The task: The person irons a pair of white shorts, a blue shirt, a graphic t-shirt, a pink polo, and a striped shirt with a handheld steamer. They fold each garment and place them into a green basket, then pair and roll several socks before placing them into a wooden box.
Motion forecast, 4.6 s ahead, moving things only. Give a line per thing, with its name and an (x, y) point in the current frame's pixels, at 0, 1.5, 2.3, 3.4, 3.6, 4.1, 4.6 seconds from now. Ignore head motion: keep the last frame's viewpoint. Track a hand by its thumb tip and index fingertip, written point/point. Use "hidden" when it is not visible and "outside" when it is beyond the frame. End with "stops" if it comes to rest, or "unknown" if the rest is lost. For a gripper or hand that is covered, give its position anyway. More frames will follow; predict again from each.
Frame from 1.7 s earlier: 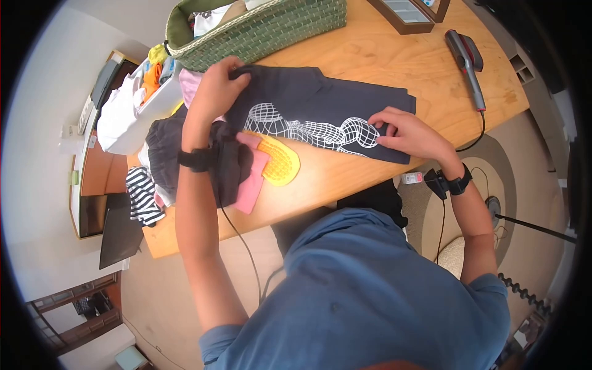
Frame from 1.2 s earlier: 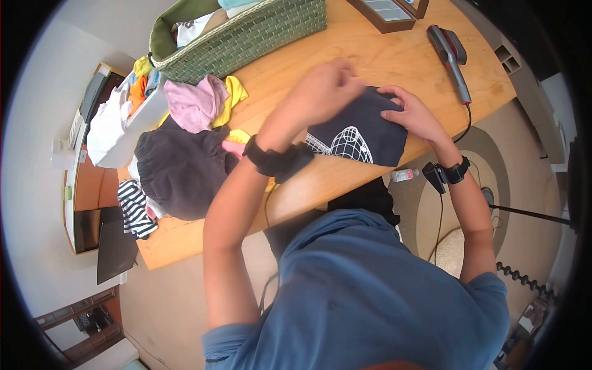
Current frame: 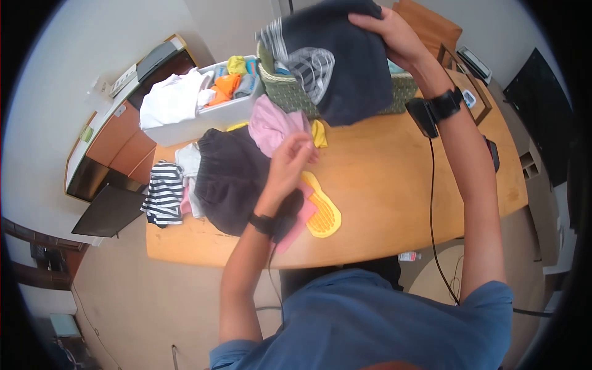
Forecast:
navy garment with white wireframe print: (331, 63) (307, 59) stops
dark gray shorts: (236, 178) (327, 196) (412, 198) (393, 188) (391, 187) stops
gray and pink handheld steamer: (493, 154) (493, 154) (493, 154) (486, 161) (487, 167) (423, 175) (438, 191)
left hand: (309, 145)/(312, 141) (341, 169)/(336, 145) (377, 159)/(379, 150) (354, 175)/(355, 161) (352, 178)/(354, 164) stops
right hand: (353, 18)/(343, 15) (326, 193)/(339, 145) (456, 158)/(433, 153) (482, 181)/(487, 176) (483, 187)/(483, 183) (431, 202)/(423, 193) (444, 229)/(437, 216)

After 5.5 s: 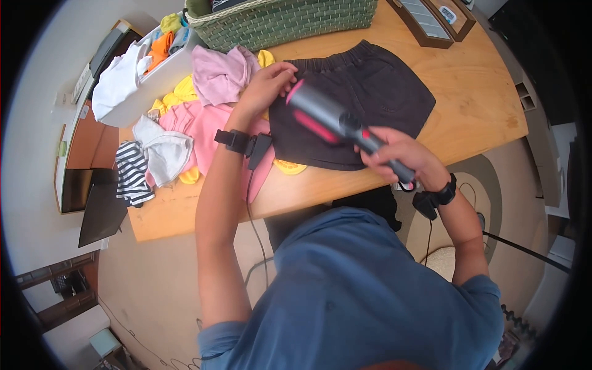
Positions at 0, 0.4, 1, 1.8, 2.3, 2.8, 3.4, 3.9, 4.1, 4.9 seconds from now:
dark gray shorts: (352, 100) (352, 100) (365, 111) (402, 118) (364, 106) stops
gray and pink handheld steamer: (338, 122) (443, 101) (480, 93) (480, 93) (480, 93) (473, 88) (418, 80) (403, 106) (426, 115) (395, 135)
left hand: (291, 71)/(298, 72) (293, 70)/(289, 61) (355, 67)/(348, 53) (349, 70)/(350, 51) (309, 74)/(305, 53) (313, 90)/(312, 76) (313, 93)/(311, 81) (314, 94)/(312, 81) (314, 94)/(312, 80) (306, 78)/(309, 72)
right hand: (373, 159)/(361, 149) (452, 147)/(449, 126) (422, 111)/(418, 84) (469, 59)/(455, 32) (434, 81)/(435, 64) (465, 111)/(466, 105) (423, 109)/(420, 106) (420, 147)/(408, 137) (436, 153)/(427, 141) (423, 175)/(412, 160)

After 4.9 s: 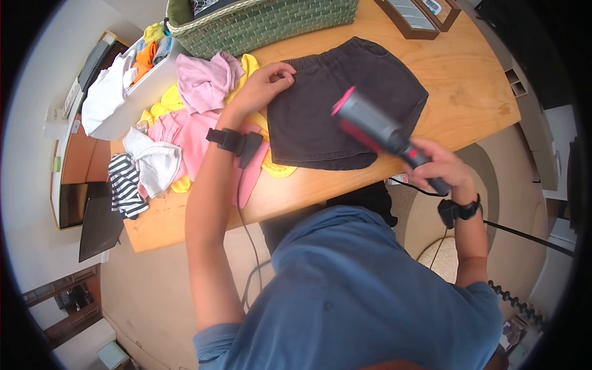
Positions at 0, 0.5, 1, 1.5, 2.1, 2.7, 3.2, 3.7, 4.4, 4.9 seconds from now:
dark gray shorts: (342, 97) (344, 107) (351, 112) (368, 92) (353, 88) (364, 108) (364, 103) (333, 46) outside outside
gray and pink handheld steamer: (381, 131) (459, 80) (471, 89) stops
left hand: (290, 79)/(292, 73) (289, 75)/(277, 70) (286, 74)/(294, 74) (320, 68)/(298, 73) (314, 82)/(310, 78) (376, 95)/(362, 87) (350, 90)/(337, 89) (280, 55)/(278, 44) (271, 85)/(275, 84) (282, 97)/(284, 96)
right hand: (414, 170)/(402, 155) (458, 107)/(466, 93) (341, 191)/(332, 163) (408, 97)/(407, 85) (362, 118)/(355, 97) (378, 86)/(363, 86) (377, 102)/(392, 82) (351, 35)/(331, 14) outside (216, 70)/(206, 60)

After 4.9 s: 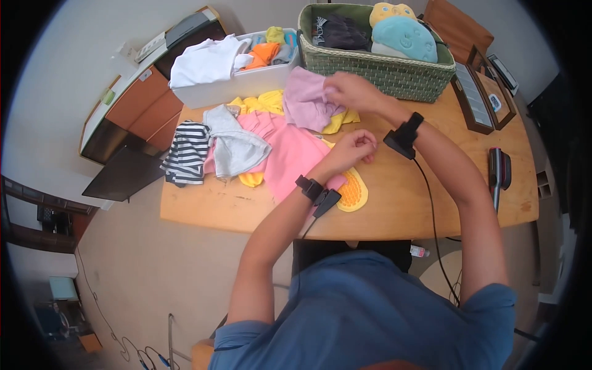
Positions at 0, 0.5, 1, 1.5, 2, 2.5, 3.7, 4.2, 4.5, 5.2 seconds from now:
lilac sleeveless shirt with ice cream print: (310, 99) (423, 109) (407, 167) (389, 166) (387, 163) (386, 156) (463, 114) (426, 174) stops
left hand: (374, 145)/(374, 145) (394, 129)/(391, 116) (380, 140)/(377, 145) (363, 148)/(356, 151) (358, 139)/(353, 144) (376, 187)/(375, 172) (377, 29)/(387, 35) (369, 183)/(374, 180) (376, 150)/(378, 138) (367, 193)/(381, 162)
right hand: (329, 98)/(323, 85) (412, 66)/(402, 61) (437, 131)/(436, 115) (409, 165)/(410, 142) (410, 154)/(407, 134) (425, 153)/(428, 131) (547, 120)/(542, 122) (473, 234)/(472, 223) (463, 196)/(464, 178) (491, 206)/(501, 194)

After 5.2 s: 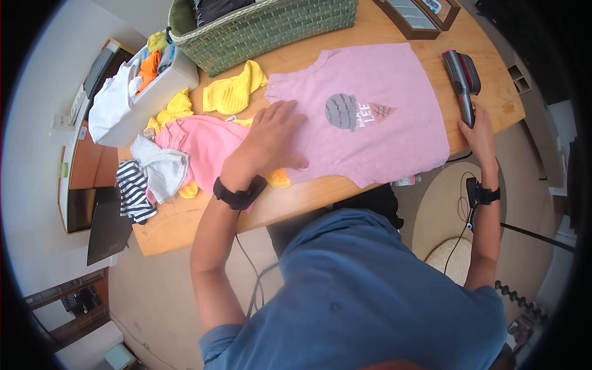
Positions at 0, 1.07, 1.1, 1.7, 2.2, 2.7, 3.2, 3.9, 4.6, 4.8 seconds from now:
gray and pink handheld steamer: (461, 81) (410, 62) (416, 63) (329, 101) (436, 101) (408, 129) (383, 159) (476, 102) (472, 82) (472, 82)
left hand: (300, 159)/(303, 118) (301, 133)/(288, 90) (301, 133)/(288, 90) (297, 129)/(277, 87) (297, 130)/(277, 87) (296, 131)/(278, 87) (297, 130)/(277, 87) (299, 129)/(283, 87) (299, 171)/(313, 157) (306, 165)/(318, 151)
right hand: (466, 119)/(473, 102) (419, 90)/(414, 84) (424, 89)/(419, 83) (356, 136)/(346, 127) (437, 140)/(435, 130) (421, 181)/(412, 161) (399, 213)/(386, 186) (473, 138)/(477, 124) (435, 169)/(427, 155) (446, 166)/(439, 154)

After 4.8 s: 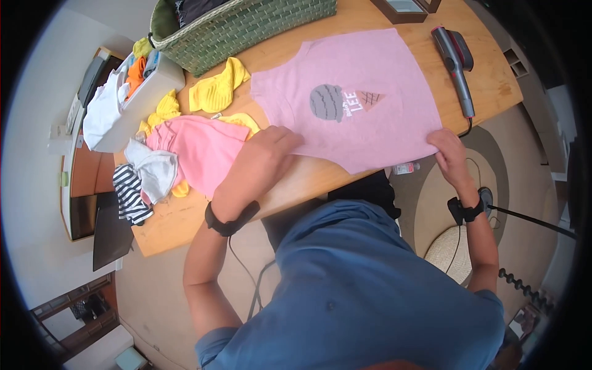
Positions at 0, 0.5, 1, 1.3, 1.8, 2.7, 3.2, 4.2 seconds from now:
gray and pink handheld steamer: (453, 64) (453, 64) (453, 64) (453, 64) (453, 55) (346, 56) (378, 56) (353, 140)
lilac sleeveless shirt with ice cream print: (350, 102) (361, 140) (362, 100) (354, 99) stops
left hand: (289, 157)/(299, 142) (252, 101)/(254, 87) (263, 88)/(258, 71) (306, 161)/(313, 138) (293, 152)/(297, 121) (293, 131)/(276, 90) stops
right hand: (440, 152)/(432, 139) (457, 23)/(450, 15) (399, 26)/(397, 18) (406, 95)/(399, 80) (462, 90)/(468, 70) (379, 95)/(372, 91) (405, 104)/(401, 96) (395, 187)/(381, 169)

